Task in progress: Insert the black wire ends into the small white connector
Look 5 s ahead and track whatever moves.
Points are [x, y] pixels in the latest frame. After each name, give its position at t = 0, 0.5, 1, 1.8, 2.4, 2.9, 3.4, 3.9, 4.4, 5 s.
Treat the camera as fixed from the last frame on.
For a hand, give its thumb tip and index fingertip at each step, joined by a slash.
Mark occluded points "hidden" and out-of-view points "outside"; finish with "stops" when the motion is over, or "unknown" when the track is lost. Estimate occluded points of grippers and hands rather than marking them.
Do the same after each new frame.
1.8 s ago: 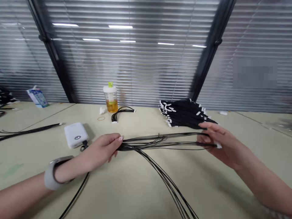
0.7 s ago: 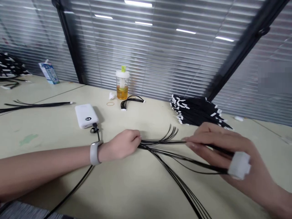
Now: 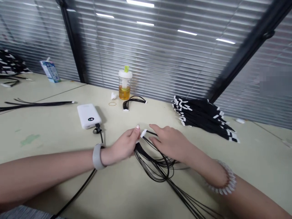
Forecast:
black wire bundle with white connector: [154, 161] [155, 155] [169, 154] [190, 192] [190, 196] [186, 188] [183, 171] [185, 181] [184, 188] [184, 191]
left hand: [142, 127]/[139, 140] [146, 130]/[141, 139] [155, 128]/[148, 138] [168, 157]/[166, 161] [171, 159]/[167, 163] [169, 153]/[165, 160] [168, 143]/[160, 154] [170, 149]/[161, 159] [173, 152]/[164, 164] [175, 155]/[164, 165]
right hand: [151, 136]/[150, 128] [156, 140]/[153, 126] [180, 151]/[186, 161] [177, 175]/[193, 190] [174, 179]/[185, 189] [176, 174]/[177, 177] [222, 137]/[217, 134] [193, 152]/[191, 154] [181, 159]/[181, 154] [184, 164]/[177, 160]

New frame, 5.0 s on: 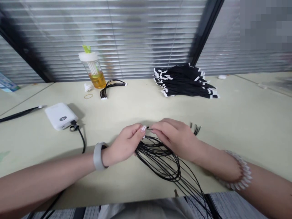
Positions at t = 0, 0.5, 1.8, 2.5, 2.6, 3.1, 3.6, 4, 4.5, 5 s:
black wire bundle with white connector: [158, 156] [156, 159] [158, 144] [157, 142] [157, 140] [158, 140] [157, 144] [158, 143] [158, 145] [160, 153]
left hand: [147, 127]/[140, 139] [148, 127]/[144, 139] [139, 119]/[134, 132] [139, 118]/[135, 132] [139, 119]/[135, 132] [140, 121]/[140, 130] [140, 122]/[139, 133] [139, 120]/[140, 132] [141, 121]/[141, 132] [147, 129]/[141, 138]
right hand: [156, 132]/[150, 131] [154, 136]/[146, 136] [152, 138]/[160, 144] [160, 127]/[163, 132] [167, 117]/[166, 120] [177, 103]/[175, 89] [161, 121]/[166, 130] [163, 124]/[173, 132] [163, 125]/[173, 134] [156, 128]/[159, 136]

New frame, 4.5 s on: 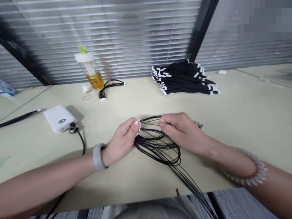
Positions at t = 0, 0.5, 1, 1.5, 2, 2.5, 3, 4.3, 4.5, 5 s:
black wire bundle with white connector: [158, 145] [160, 154] [156, 138] [157, 140] [160, 144] [161, 145] [161, 145] [159, 146] [159, 141] [157, 140]
left hand: [140, 121]/[140, 132] [145, 129]/[140, 139] [135, 118]/[135, 130] [136, 118]/[136, 131] [139, 121]/[139, 133] [139, 122]/[138, 134] [141, 123]/[140, 134] [138, 121]/[137, 134] [137, 119]/[136, 131] [137, 118]/[136, 131]
right hand: [162, 124]/[172, 133] [155, 127]/[159, 136] [159, 122]/[168, 116] [155, 136]/[167, 145] [151, 140]/[159, 147] [152, 137]/[157, 145] [151, 140]/[157, 147] [161, 123]/[163, 128] [179, 101]/[177, 107] [172, 109]/[170, 114]

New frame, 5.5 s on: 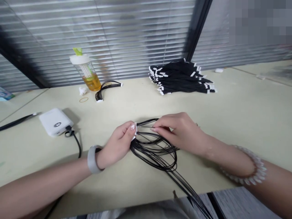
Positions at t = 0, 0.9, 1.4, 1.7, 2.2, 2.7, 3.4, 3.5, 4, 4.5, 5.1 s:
black wire bundle with white connector: [154, 150] [155, 152] [155, 152] [158, 156] [154, 147] [152, 147] [156, 149] [155, 149] [156, 150] [153, 144] [152, 148]
left hand: [138, 124]/[134, 137] [138, 126]/[134, 138] [138, 126]/[134, 138] [143, 130]/[136, 141] [138, 124]/[133, 136] [137, 121]/[131, 133] [138, 123]/[134, 135] [139, 123]/[134, 135] [138, 124]/[133, 136] [134, 122]/[132, 135] [133, 122]/[130, 136]
right hand: [155, 129]/[156, 135] [155, 130]/[160, 136] [155, 130]/[160, 136] [153, 133]/[159, 140] [158, 134]/[162, 127] [154, 140]/[172, 144] [147, 145]/[158, 151] [147, 145]/[157, 151] [152, 144]/[158, 150] [182, 99]/[175, 94] [154, 125]/[160, 134]

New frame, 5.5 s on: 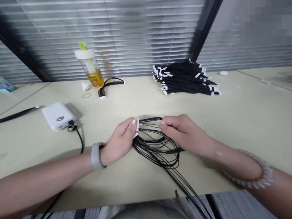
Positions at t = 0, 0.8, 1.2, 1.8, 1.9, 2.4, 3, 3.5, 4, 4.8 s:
black wire bundle with white connector: [157, 146] [159, 151] [160, 159] [154, 132] [152, 132] [151, 129] [150, 129] [146, 125] [149, 127] [156, 147]
left hand: [137, 120]/[135, 134] [142, 126]/[136, 138] [145, 130]/[139, 141] [132, 115]/[132, 128] [131, 115]/[131, 128] [125, 114]/[128, 127] [124, 113]/[128, 126] [123, 111]/[127, 122] unknown
right hand: [160, 126]/[171, 136] [157, 128]/[163, 138] [153, 132]/[158, 141] [174, 108]/[172, 113] [174, 119]/[178, 125] [162, 137]/[172, 147] [165, 135]/[171, 144] [176, 127]/[185, 137] [219, 103]/[232, 69] [165, 110]/[169, 119]

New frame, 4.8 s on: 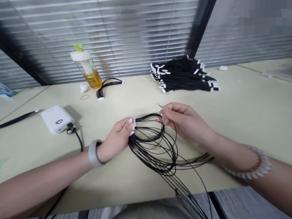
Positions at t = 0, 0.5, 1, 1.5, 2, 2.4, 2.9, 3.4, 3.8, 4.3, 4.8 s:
black wire bundle with white connector: [153, 146] [153, 142] [153, 142] [154, 144] [157, 153] [158, 153] [158, 154] [158, 155] [157, 157] [158, 155] [154, 147]
left hand: [134, 120]/[134, 131] [133, 117]/[132, 129] [133, 118]/[133, 130] [137, 119]/[134, 133] [141, 125]/[135, 137] [142, 125]/[136, 138] [141, 126]/[135, 138] [143, 126]/[137, 138] [145, 126]/[136, 138] [144, 125]/[138, 138] [138, 121]/[132, 133]
right hand: [162, 108]/[166, 117] [161, 116]/[165, 126] [170, 101]/[169, 110] [157, 119]/[161, 125] [151, 130]/[151, 137] [150, 130]/[150, 137] [150, 131]/[152, 137] [153, 129]/[156, 135] [155, 130]/[154, 135] [151, 129]/[153, 131] [154, 136]/[176, 143]

